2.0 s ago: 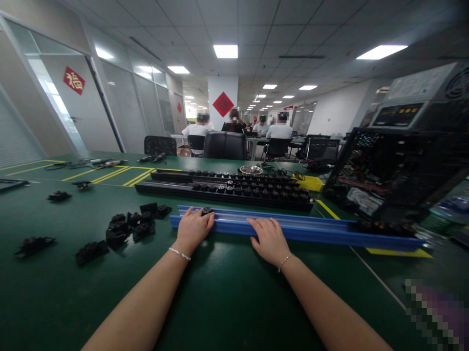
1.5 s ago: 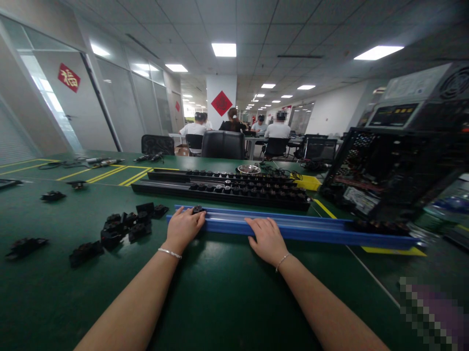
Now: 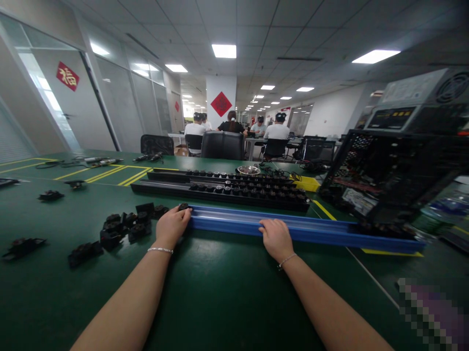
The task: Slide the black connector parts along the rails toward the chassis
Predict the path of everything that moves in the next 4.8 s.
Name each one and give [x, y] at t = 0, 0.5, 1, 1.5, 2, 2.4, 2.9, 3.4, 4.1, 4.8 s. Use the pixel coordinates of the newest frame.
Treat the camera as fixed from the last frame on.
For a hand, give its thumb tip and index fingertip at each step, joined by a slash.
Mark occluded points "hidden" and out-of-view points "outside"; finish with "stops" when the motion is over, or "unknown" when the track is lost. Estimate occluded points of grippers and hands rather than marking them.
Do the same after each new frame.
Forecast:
black plastic connector: [183, 208] [182, 208] [176, 207] [156, 205] [159, 216] [161, 225] stops
black plastic connector: [364, 229] [364, 229] [364, 229] [364, 229] [364, 229] [364, 229] [367, 229] [364, 229] [349, 228] [335, 226]
left hand: [188, 211]/[190, 212] [188, 212]/[188, 213] [181, 209]/[182, 214] [162, 206]/[158, 206] [160, 207]/[157, 204] [214, 218]/[215, 212] [216, 219]/[213, 223] stops
right hand: [262, 227]/[258, 226] [263, 228]/[260, 226] [263, 228]/[260, 227] [263, 228]/[261, 226] [263, 228]/[261, 226] [294, 216]/[293, 212] [355, 229]/[376, 230] [355, 228]/[367, 226] [345, 224]/[358, 224] [343, 226]/[350, 222]

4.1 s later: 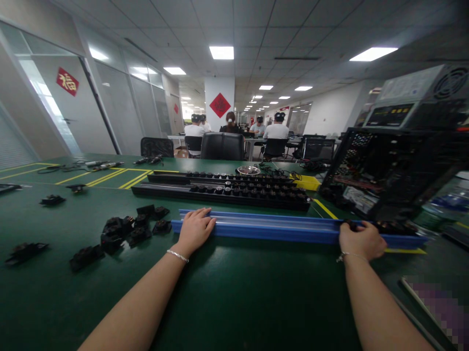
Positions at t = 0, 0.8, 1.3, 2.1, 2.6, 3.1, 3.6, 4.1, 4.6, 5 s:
black plastic connector: [350, 226] [336, 225] [330, 225] [319, 224] [310, 223] [300, 223] [290, 222] [284, 221] [278, 221] [274, 220]
right hand: [346, 222]/[359, 222] [344, 225]/[351, 221] [344, 225]/[343, 223] [334, 223]/[328, 224] [324, 222]/[317, 223] [312, 221]/[306, 222] [301, 220]/[296, 221] [294, 219]/[289, 220] [289, 220]/[284, 221] [285, 220]/[280, 220]

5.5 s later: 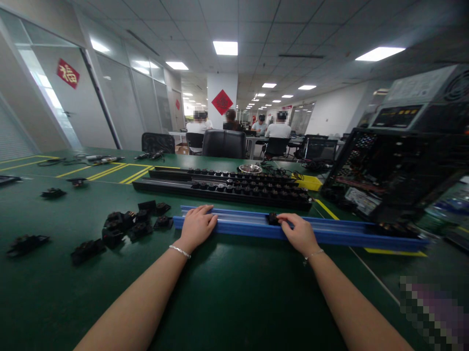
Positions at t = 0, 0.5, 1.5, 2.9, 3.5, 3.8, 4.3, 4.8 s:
black plastic connector: [273, 218] [262, 218] [244, 216] [225, 213] [222, 214] [218, 214] [208, 213] [190, 210]
left hand: [217, 216]/[216, 221] [216, 216]/[216, 221] [216, 216]/[214, 209] [232, 232]/[235, 213] [230, 231]/[231, 214] [226, 231]/[227, 213] [219, 230]/[215, 212] [205, 223]/[198, 209]
right hand: [283, 222]/[276, 218] [273, 224]/[265, 218] [251, 231]/[247, 216] [239, 235]/[230, 223] [244, 233]/[238, 223] stops

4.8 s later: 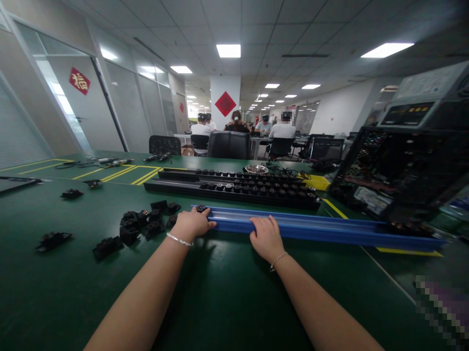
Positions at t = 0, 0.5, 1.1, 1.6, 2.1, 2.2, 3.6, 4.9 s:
black plastic connector: [202, 209] [194, 207] [189, 207] [185, 205] [180, 207] [179, 207] hidden [168, 222]
left hand: [216, 222]/[208, 208] [209, 217]/[202, 208] [205, 215]/[198, 208] [200, 212]/[191, 208] [196, 212]/[187, 214] [195, 211]/[185, 215] [190, 209]/[178, 213] [210, 202]/[207, 194]

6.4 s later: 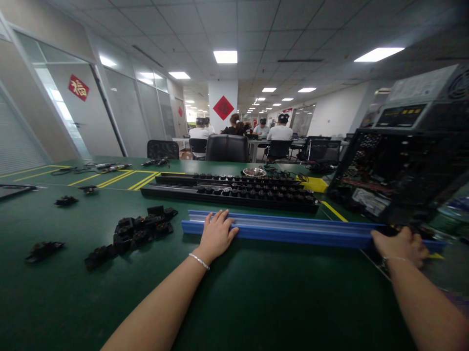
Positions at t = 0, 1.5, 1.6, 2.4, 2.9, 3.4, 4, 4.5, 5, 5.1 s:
black plastic connector: [389, 231] [385, 228] [384, 229] [375, 229] [372, 229] [364, 229] [357, 228] [351, 227] [346, 227] [346, 227]
right hand: [374, 229]/[406, 228] [372, 226]/[388, 226] [371, 225]/[387, 226] [363, 226]/[375, 227] [360, 226]/[371, 226] [353, 225]/[362, 227] [345, 224]/[353, 226] [340, 224]/[349, 226] [335, 224]/[344, 226] [335, 224]/[344, 226]

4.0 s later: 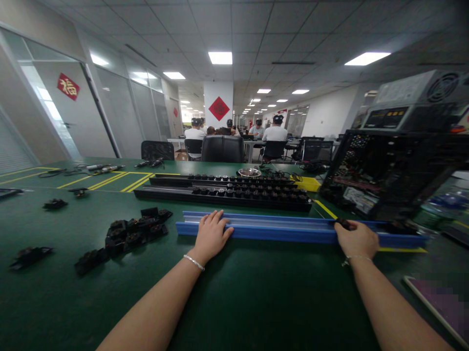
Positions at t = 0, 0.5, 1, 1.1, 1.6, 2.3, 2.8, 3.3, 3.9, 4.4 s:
black plastic connector: [346, 225] [340, 224] [336, 224] [336, 224] [332, 224] [326, 223] [322, 223] [320, 223] [319, 223] [314, 222]
right hand: [336, 222]/[343, 223] [331, 222]/[339, 223] [326, 221]/[335, 223] [326, 222]/[335, 223] [323, 222]/[332, 223] [317, 222]/[326, 219] [314, 222]/[322, 218] [311, 222]/[320, 218] [310, 221]/[318, 217] [307, 221]/[314, 217]

